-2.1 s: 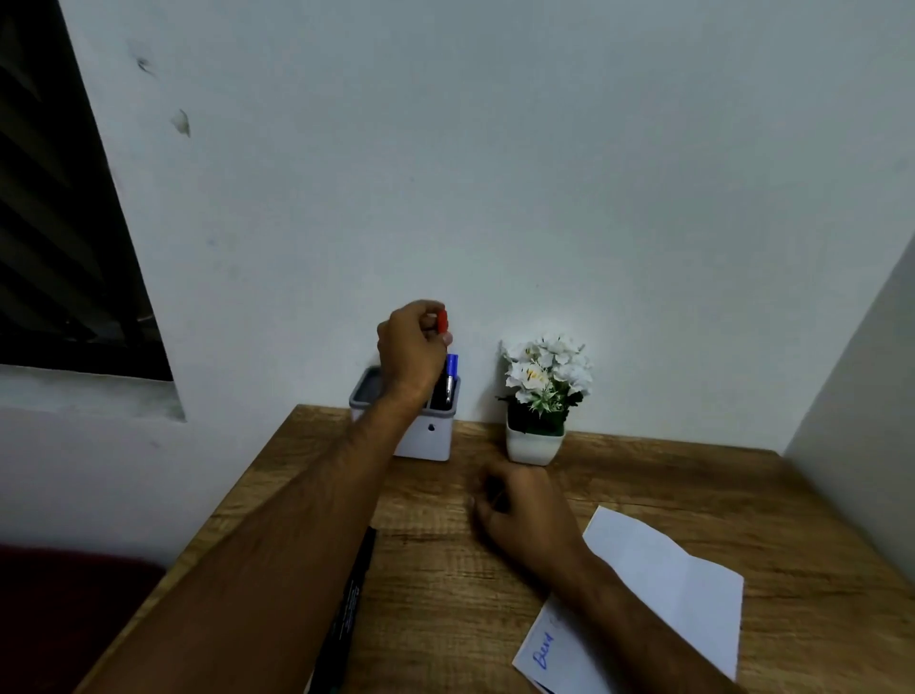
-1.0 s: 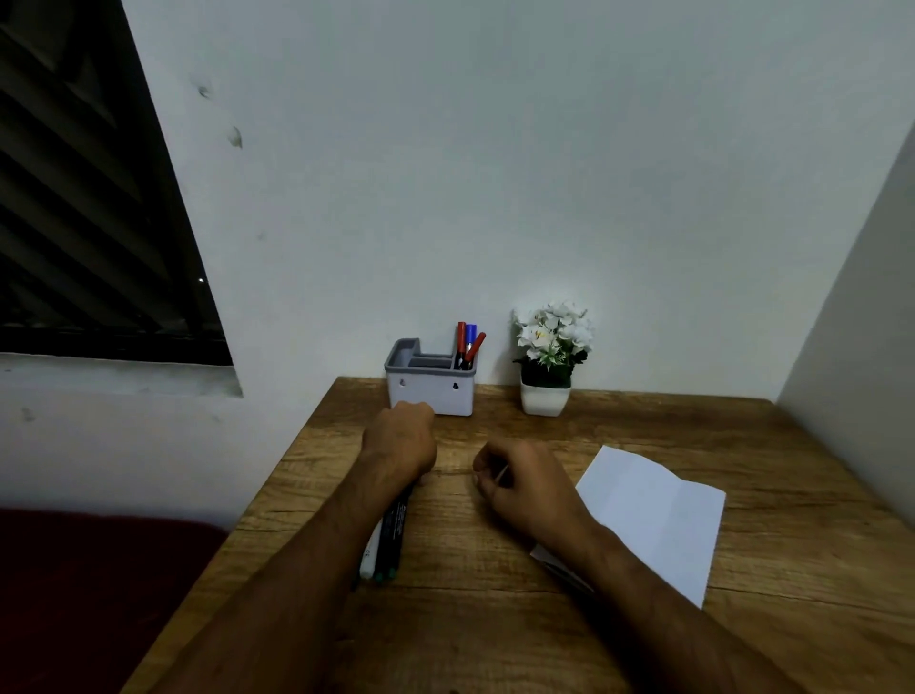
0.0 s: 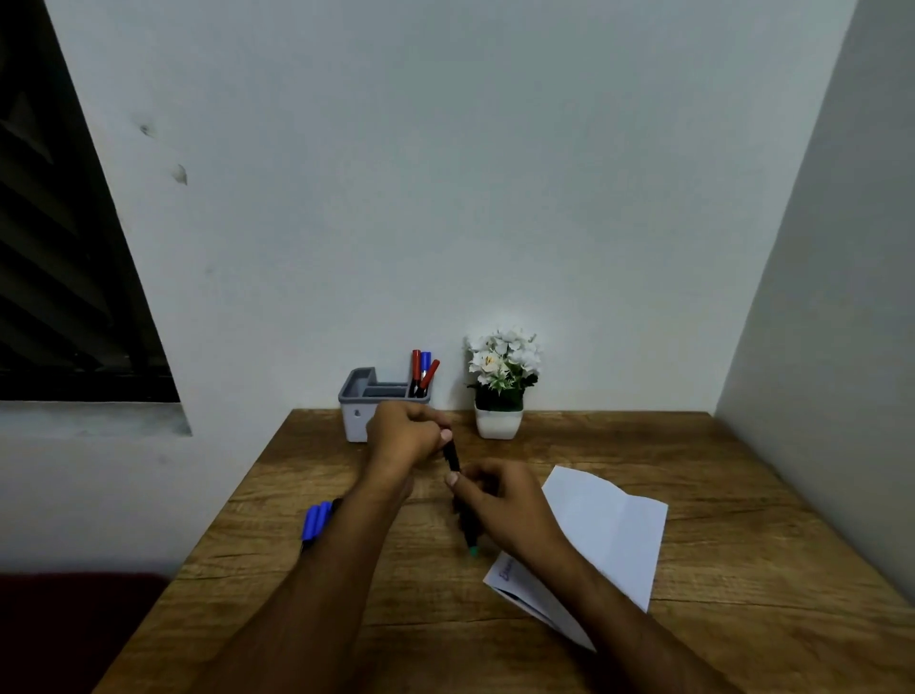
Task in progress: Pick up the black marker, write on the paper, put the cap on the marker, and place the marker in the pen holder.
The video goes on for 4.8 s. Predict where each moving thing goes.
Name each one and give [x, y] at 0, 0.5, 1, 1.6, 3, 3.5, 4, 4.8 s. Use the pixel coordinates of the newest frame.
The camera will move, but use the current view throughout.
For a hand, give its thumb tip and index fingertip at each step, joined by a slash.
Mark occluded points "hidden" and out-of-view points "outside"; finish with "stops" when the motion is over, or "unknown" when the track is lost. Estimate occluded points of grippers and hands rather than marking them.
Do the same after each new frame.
black marker with green end: [462, 497] [484, 485] [538, 496] [545, 482] [582, 486] [579, 492] [580, 487] [583, 484]
black marker cap: [450, 452] [464, 445] hidden hidden [456, 487] stops
left hand: [445, 434]/[452, 420] [463, 441]/[478, 434] [467, 439]/[461, 440] [473, 472]/[472, 461] [522, 535]/[528, 481] stops
right hand: [449, 472]/[450, 490] [481, 468]/[476, 499] [533, 474]/[524, 501] [549, 462]/[531, 439] [547, 505]/[540, 505] [546, 509]/[539, 511] [547, 504]/[540, 509] [548, 496]/[541, 499]

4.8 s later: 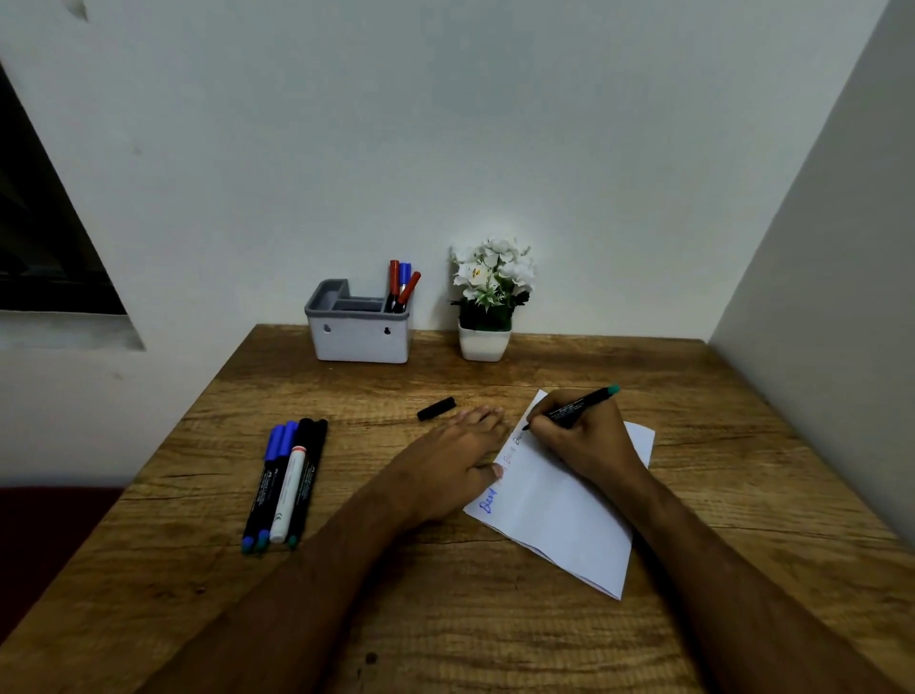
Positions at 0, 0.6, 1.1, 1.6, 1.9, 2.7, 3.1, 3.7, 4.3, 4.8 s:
black marker with green end: [573, 408] [572, 409] [576, 403] [565, 402] [565, 401] [544, 411] [539, 389] [387, 339] [311, 233] [321, 270]
black marker cap: [436, 409] [436, 409] [436, 409] [446, 403] [456, 401] [484, 393] [479, 381] [350, 299] [309, 213] [316, 253]
left hand: [505, 459]/[513, 406] [504, 460]/[512, 409] [505, 454]/[510, 410] [446, 406]/[451, 382] [445, 413]/[456, 397] [481, 392]/[483, 385] [482, 391]/[480, 378] [371, 311]/[350, 293] [317, 232]/[303, 206] [325, 280]/[310, 263]
right hand: [535, 420]/[528, 423] [534, 420]/[524, 423] [539, 415]/[529, 417] [523, 408]/[524, 404] [520, 403]/[522, 400] [503, 399]/[503, 389] [495, 371]/[517, 394] [416, 408]/[420, 388] [374, 383]/[367, 377] [377, 380]/[370, 375]

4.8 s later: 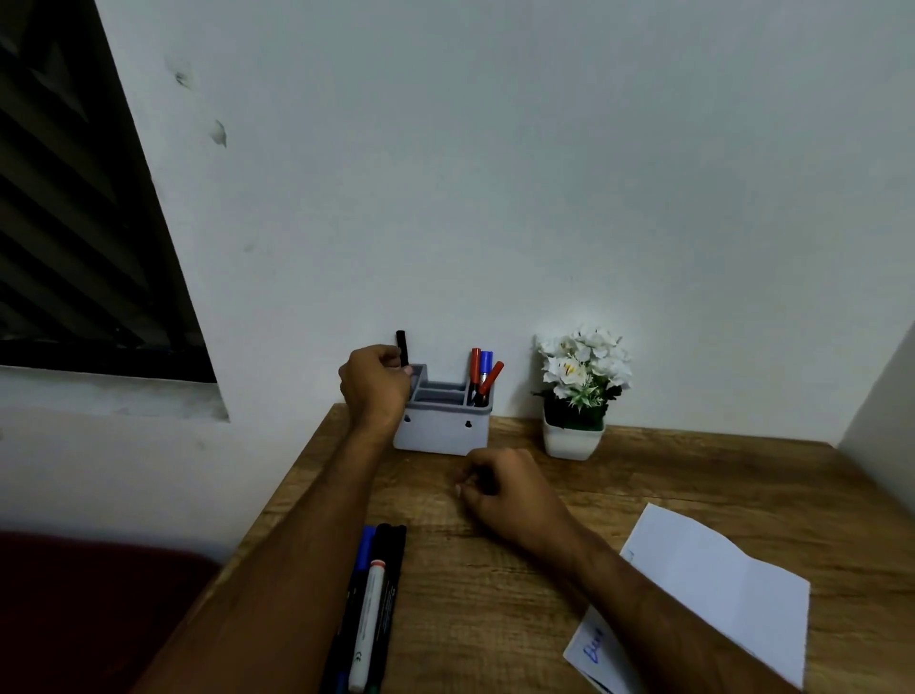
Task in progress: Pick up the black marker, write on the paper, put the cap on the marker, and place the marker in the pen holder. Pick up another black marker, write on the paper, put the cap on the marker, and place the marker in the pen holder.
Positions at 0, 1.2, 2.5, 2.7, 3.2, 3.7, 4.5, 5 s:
black marker with green end: [387, 608] [478, 577] [684, 526] [721, 499] [715, 535] [700, 531] [698, 533] [702, 526]
black marker cap: [397, 542] [479, 500] [540, 525] [548, 529] stops
left hand: [408, 370]/[394, 351] [477, 482]/[486, 468] [593, 548]/[616, 530] [602, 590]/[626, 543] [606, 600]/[626, 545] [596, 596]/[627, 546] stops
right hand: [459, 483]/[452, 477] [474, 530]/[478, 553] [668, 501]/[648, 478] [679, 502]/[670, 493] [660, 540]/[655, 532] [650, 544]/[642, 545] [645, 547]/[642, 555] [649, 540]/[649, 550]

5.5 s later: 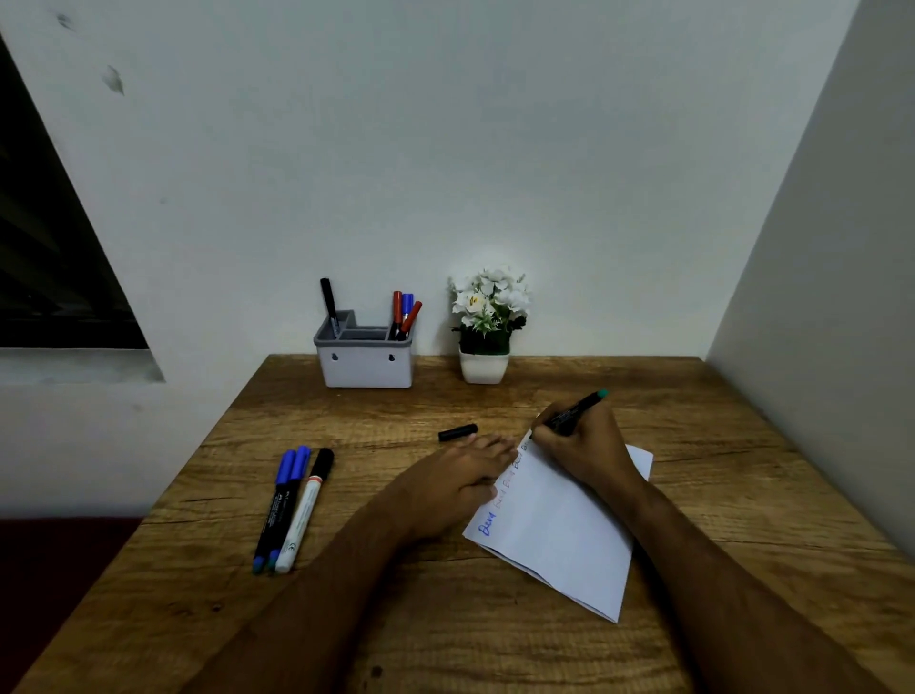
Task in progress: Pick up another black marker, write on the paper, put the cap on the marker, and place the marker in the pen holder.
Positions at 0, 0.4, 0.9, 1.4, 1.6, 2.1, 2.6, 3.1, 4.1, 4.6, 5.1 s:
black marker with green end: [570, 414] [574, 411] [573, 413] [588, 401] [588, 396] [586, 394] [571, 408] [547, 413] [380, 375] [314, 277] [336, 305]
black marker cap: [457, 432] [457, 432] [457, 432] [457, 432] [457, 432] [469, 422] [480, 412] [496, 415] [362, 334] [305, 247] [335, 288]
left hand: [494, 479]/[519, 439] [494, 479]/[518, 439] [494, 480]/[519, 441] [493, 481]/[519, 439] [498, 474]/[520, 439] [473, 425]/[474, 431] [472, 415]/[474, 408] [489, 422]/[490, 416] [369, 349]/[352, 322] [308, 266]/[299, 240] [332, 294]/[324, 277]
right hand: [541, 431]/[537, 434] [542, 431]/[539, 435] [541, 430]/[537, 436] [550, 412]/[543, 420] [551, 406]/[545, 409] [548, 403]/[543, 401] [533, 402]/[532, 400] [512, 412]/[528, 410] [440, 430]/[435, 432] [380, 414]/[377, 413] [391, 411]/[387, 409]

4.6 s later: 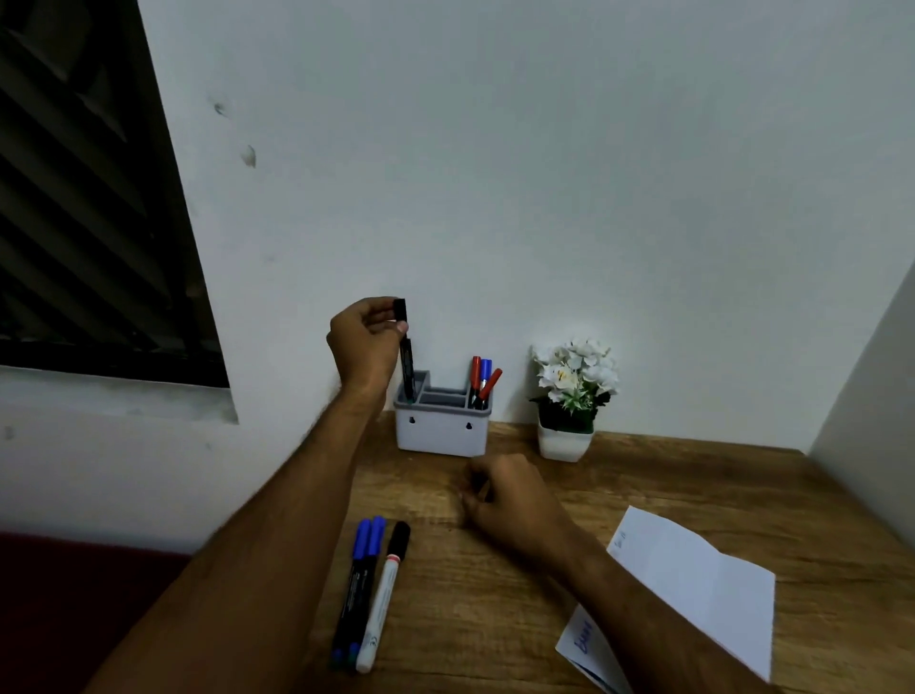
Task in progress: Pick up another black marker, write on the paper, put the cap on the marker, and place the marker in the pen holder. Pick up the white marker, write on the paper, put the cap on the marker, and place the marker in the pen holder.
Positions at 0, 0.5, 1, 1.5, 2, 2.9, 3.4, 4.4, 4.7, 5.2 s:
black marker with green end: [405, 341] [417, 366] stops
black marker cap: [400, 312] [418, 350] [427, 351] stops
white marker: [383, 598] [383, 598] [383, 598] [378, 596] [513, 548] [612, 561] [630, 546] [728, 500] [691, 499] [674, 491]
short wide black marker cap: [399, 538] [399, 538] [399, 538] [445, 511] [496, 482] [451, 427] [524, 502] stops
left hand: [402, 331]/[396, 305] [416, 356]/[409, 338] [416, 430]/[412, 421] [424, 549]/[421, 519] [482, 473]/[495, 455] [455, 424]/[472, 420] [543, 511]/[518, 502] [591, 578]/[619, 539] stops
right hand: [461, 490]/[457, 488] [470, 486]/[464, 483] [471, 505]/[464, 509] [471, 533]/[465, 534] [488, 515]/[490, 535] [580, 524]/[574, 542] [598, 511]/[595, 525] [667, 498]/[665, 500] [648, 514]/[643, 517] [640, 519]/[639, 523]

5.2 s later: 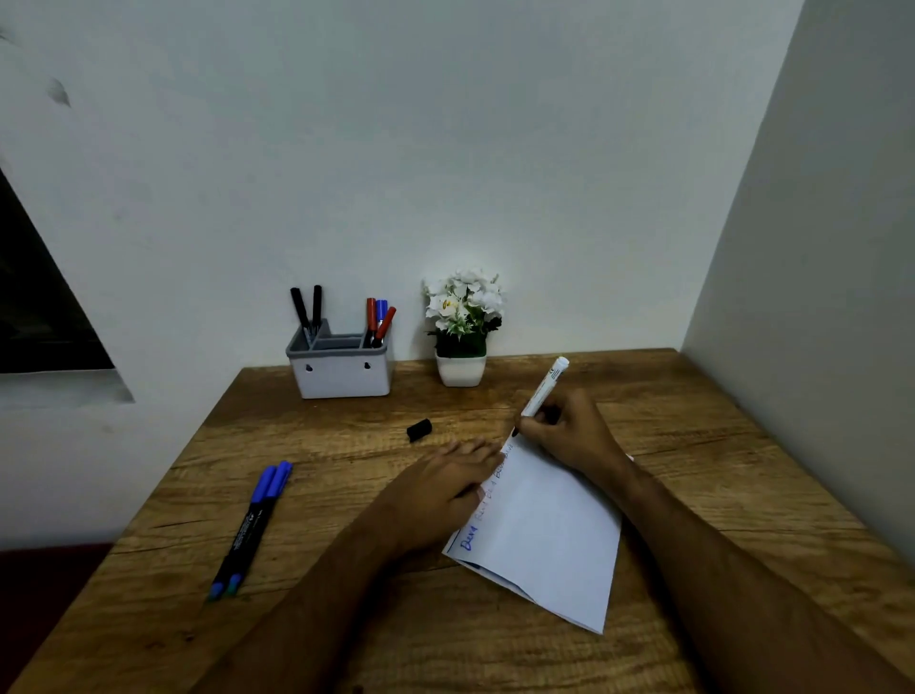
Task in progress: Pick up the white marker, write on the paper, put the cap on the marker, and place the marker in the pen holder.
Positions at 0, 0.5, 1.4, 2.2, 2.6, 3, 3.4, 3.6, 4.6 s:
white marker: [542, 392] [539, 397] [544, 391] [548, 389] [552, 387] [546, 385] [533, 380] [518, 383] [486, 424]
short wide black marker cap: [419, 429] [419, 429] [419, 429] [419, 429] [419, 429] [419, 429] [419, 429] [422, 427] [441, 416]
left hand: [479, 481]/[506, 442] [481, 479]/[506, 442] [481, 477]/[506, 440] [478, 478]/[504, 442] [480, 478]/[504, 442] [479, 480]/[505, 443] [470, 465]/[485, 430] [436, 430]/[450, 408] [447, 402]/[444, 407]
right hand: [525, 424]/[523, 428] [520, 428]/[521, 429] [526, 420]/[526, 421] [529, 418]/[531, 421] [531, 415]/[533, 420] [529, 412]/[525, 420] [513, 407]/[512, 411] [491, 407]/[496, 411] [457, 423]/[457, 414]

